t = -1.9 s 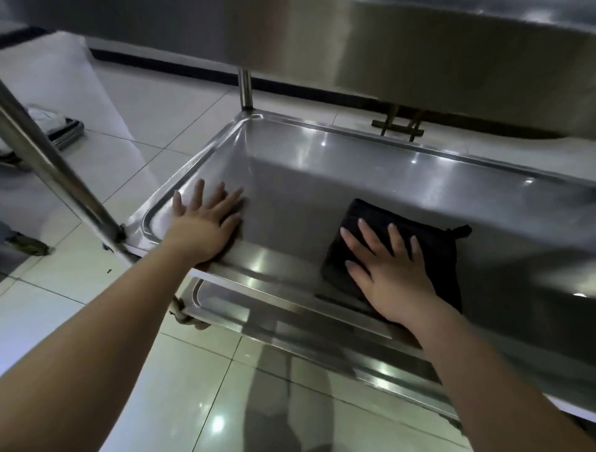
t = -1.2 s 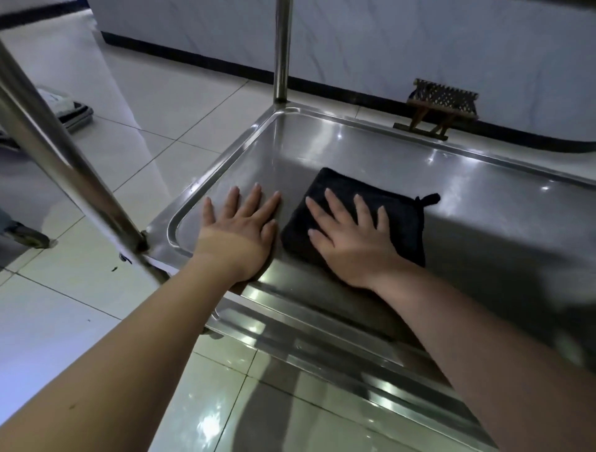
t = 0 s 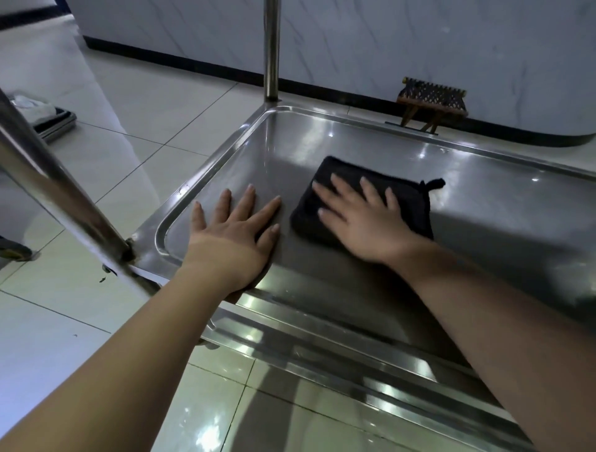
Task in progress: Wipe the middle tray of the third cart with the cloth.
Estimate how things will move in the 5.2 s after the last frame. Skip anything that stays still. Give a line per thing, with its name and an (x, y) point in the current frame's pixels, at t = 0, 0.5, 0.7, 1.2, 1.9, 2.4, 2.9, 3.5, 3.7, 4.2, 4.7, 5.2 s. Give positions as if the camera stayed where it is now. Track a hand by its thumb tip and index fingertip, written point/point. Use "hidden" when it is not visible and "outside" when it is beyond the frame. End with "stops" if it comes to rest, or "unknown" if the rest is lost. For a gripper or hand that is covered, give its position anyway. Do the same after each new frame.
black cleaning cloth with loop: (365, 208) (402, 274) (431, 317) (450, 193) (486, 208) (558, 327) (581, 239) outside outside outside outside outside
left hand: (274, 223)/(278, 191) (284, 215)/(285, 186) (349, 204)/(354, 182) (360, 206)/(362, 178) (370, 216)/(364, 182) (425, 219)/(422, 195) (496, 247)/(487, 210) (555, 264)/(556, 236) (563, 268)/(559, 237) outside/(568, 243) outside outside
right hand: (321, 204)/(316, 178) (351, 269)/(341, 230) (382, 333)/(362, 281) (410, 184)/(407, 165) (445, 201)/(443, 177) (513, 332)/(501, 274) (545, 229)/(544, 200) outside outside outside outside outside

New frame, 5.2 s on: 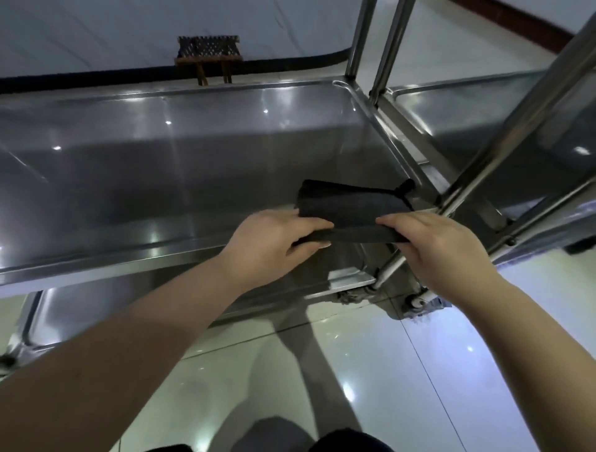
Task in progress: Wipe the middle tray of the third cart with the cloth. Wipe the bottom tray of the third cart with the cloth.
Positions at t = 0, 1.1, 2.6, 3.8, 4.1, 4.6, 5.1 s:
black cleaning cloth with loop: (354, 212) (326, 263) (304, 247) (274, 247) (268, 229) (283, 255) (312, 220)
left hand: (323, 242)/(330, 222) (308, 283)/(312, 267) (264, 256)/(259, 238) (232, 254)/(225, 236) (228, 254)/(219, 234) (230, 254)/(224, 236) (232, 252)/(226, 235)
right hand: (401, 239)/(383, 220) (343, 283)/(336, 268) (285, 251)/(285, 233) (253, 254)/(253, 236) (247, 235)/(249, 218) (263, 262)/(263, 243) (293, 224)/(295, 209)

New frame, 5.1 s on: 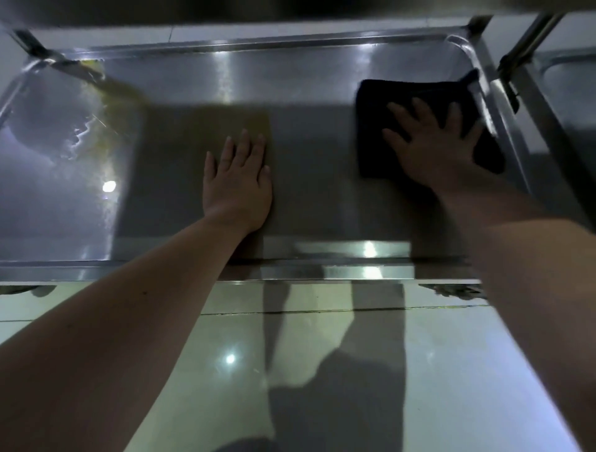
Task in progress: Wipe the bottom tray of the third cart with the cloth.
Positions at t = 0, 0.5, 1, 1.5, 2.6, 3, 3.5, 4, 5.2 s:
black cleaning cloth with loop: (425, 130) (327, 148) (393, 196) (488, 206) (230, 183) (261, 204) (169, 179) (240, 151) (208, 144)
left hand: (263, 164)/(256, 132) (258, 169)/(252, 135) (263, 167)/(257, 135) (270, 168)/(259, 137) (265, 189)/(268, 159) (304, 212)/(307, 176) (209, 182)/(210, 151) (278, 154)/(280, 125) (246, 151)/(247, 122)
right hand: (385, 132)/(394, 104) (288, 156)/(293, 125) (345, 200)/(357, 165) (440, 208)/(453, 176) (344, 193)/(356, 161) (328, 189)/(338, 157) (321, 183)/(333, 153) (313, 178)/(325, 147) (313, 176)/(323, 146)

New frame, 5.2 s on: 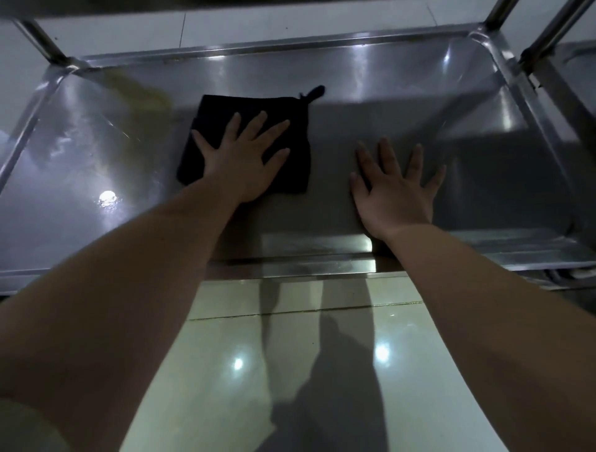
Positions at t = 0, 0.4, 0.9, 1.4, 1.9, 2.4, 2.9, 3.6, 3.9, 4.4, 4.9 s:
black cleaning cloth with loop: (247, 144) (224, 175) (274, 189) (176, 205) (202, 204) (89, 223) (117, 222) (57, 227) (27, 224) (108, 223) (138, 173)
left hand: (286, 150)/(284, 122) (265, 178)/(264, 147) (316, 199)/(315, 162) (211, 215)/(213, 177) (248, 210)/(246, 173) (146, 223)/(136, 187) (174, 232)/(163, 189) (116, 232)/(107, 191) (87, 229)/(78, 188) (169, 237)/(156, 193) (191, 176)/(179, 141)
right hand: (354, 172)/(361, 142) (355, 173)/(363, 142) (349, 184)/(352, 159) (265, 192)/(266, 158) (269, 202)/(272, 164) (252, 204)/(268, 166) (252, 205)/(270, 167) (185, 225)/(195, 183) (188, 225)/(196, 183) (204, 215)/(215, 173) (207, 217)/(222, 172)

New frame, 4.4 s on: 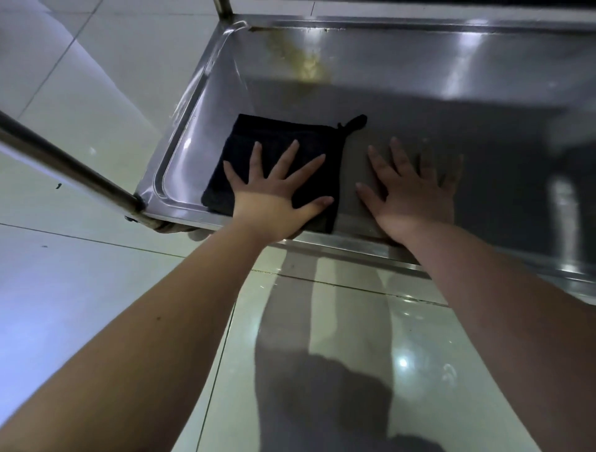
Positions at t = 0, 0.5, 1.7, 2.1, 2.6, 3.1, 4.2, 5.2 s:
black cleaning cloth with loop: (277, 171) (301, 131) (345, 96) (310, 99) (346, 106) (263, 103) (327, 122) (335, 183)
left hand: (329, 196)/(320, 153) (352, 143)/(341, 108) (398, 100)/(382, 73) (357, 110)/(346, 80) (403, 120)/(388, 87) (308, 114)/(299, 86) (377, 139)/(366, 104) (388, 208)/(375, 162)
right hand: (357, 183)/(371, 145) (361, 185)/(379, 145) (362, 185)/(380, 145) (369, 185)/(392, 141) (398, 182)/(426, 144) (395, 181)/(424, 142) (394, 181)/(423, 142) (404, 184)/(424, 146)

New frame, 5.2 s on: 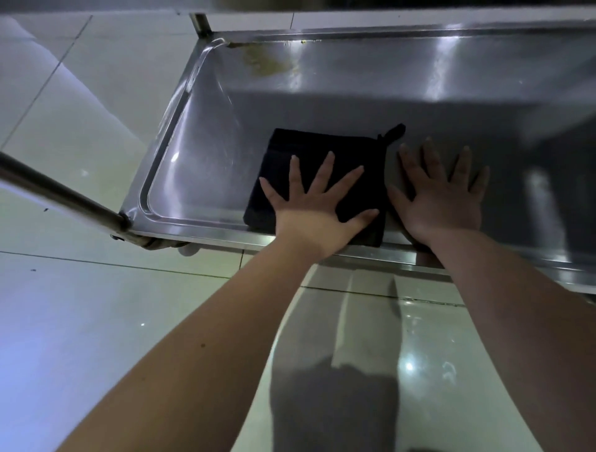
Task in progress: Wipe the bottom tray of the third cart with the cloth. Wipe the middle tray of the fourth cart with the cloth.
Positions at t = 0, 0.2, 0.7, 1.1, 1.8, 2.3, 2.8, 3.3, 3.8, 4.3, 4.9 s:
black cleaning cloth with loop: (319, 187) (235, 181) (215, 175) (218, 118) (287, 193) (285, 166) hidden hidden hidden hidden hidden
left hand: (373, 209)/(357, 165) (283, 198)/(270, 158) (265, 191)/(255, 152) (266, 130)/(255, 101) (333, 226)/(307, 167) (234, 195)/(245, 185) unknown
right hand: (387, 184)/(405, 147) (383, 183)/(405, 147) (385, 184)/(406, 148) (384, 183)/(405, 145) (386, 186)/(393, 158) (314, 203)/(317, 199) unknown

